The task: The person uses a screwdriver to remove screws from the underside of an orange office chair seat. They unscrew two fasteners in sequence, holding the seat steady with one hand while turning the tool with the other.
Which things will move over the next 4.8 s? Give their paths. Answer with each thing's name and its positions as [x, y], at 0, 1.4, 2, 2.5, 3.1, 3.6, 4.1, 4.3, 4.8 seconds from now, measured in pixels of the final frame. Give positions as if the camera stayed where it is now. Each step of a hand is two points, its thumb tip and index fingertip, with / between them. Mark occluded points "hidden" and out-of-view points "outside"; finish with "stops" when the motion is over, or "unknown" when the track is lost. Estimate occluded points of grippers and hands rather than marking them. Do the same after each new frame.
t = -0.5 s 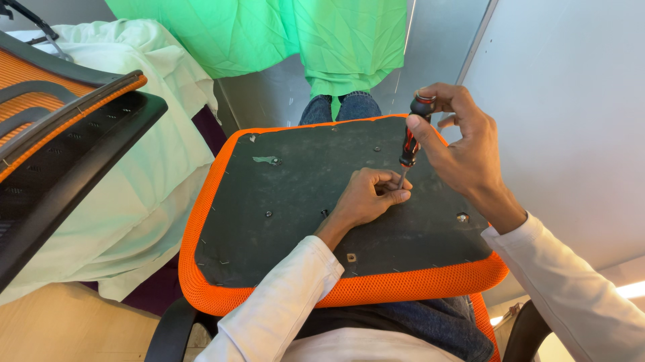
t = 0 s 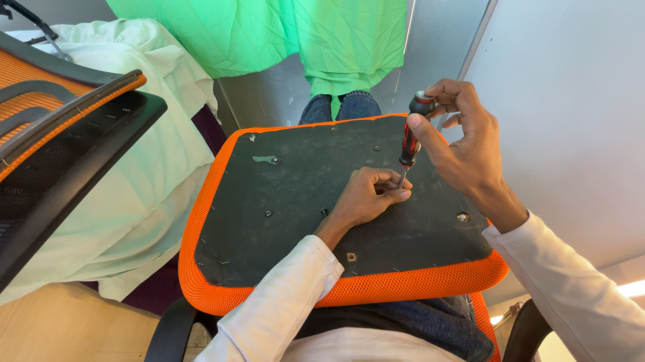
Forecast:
right hand: [413, 119]/[432, 94] [415, 117]/[432, 91] [427, 117]/[435, 90] [418, 114]/[429, 94] [428, 113]/[428, 94] [413, 117]/[433, 93] [418, 118]/[435, 96] [424, 113]/[438, 97] [426, 115]/[439, 98]

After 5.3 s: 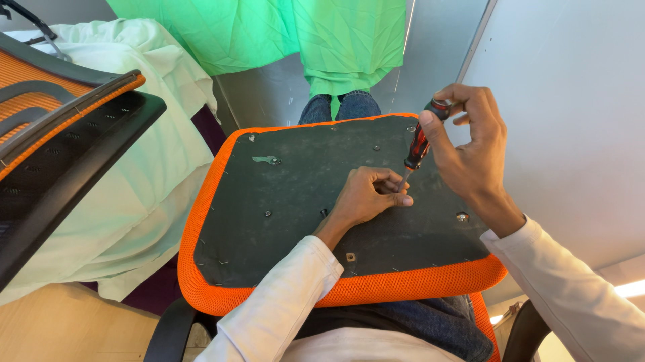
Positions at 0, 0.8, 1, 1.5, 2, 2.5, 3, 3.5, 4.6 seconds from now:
right hand: [422, 110]/[439, 93] [412, 117]/[432, 96] [420, 112]/[429, 92] [421, 113]/[431, 93] [414, 117]/[439, 97] [414, 119]/[434, 96] [409, 120]/[427, 98] [410, 116]/[431, 94] [413, 112]/[422, 91]

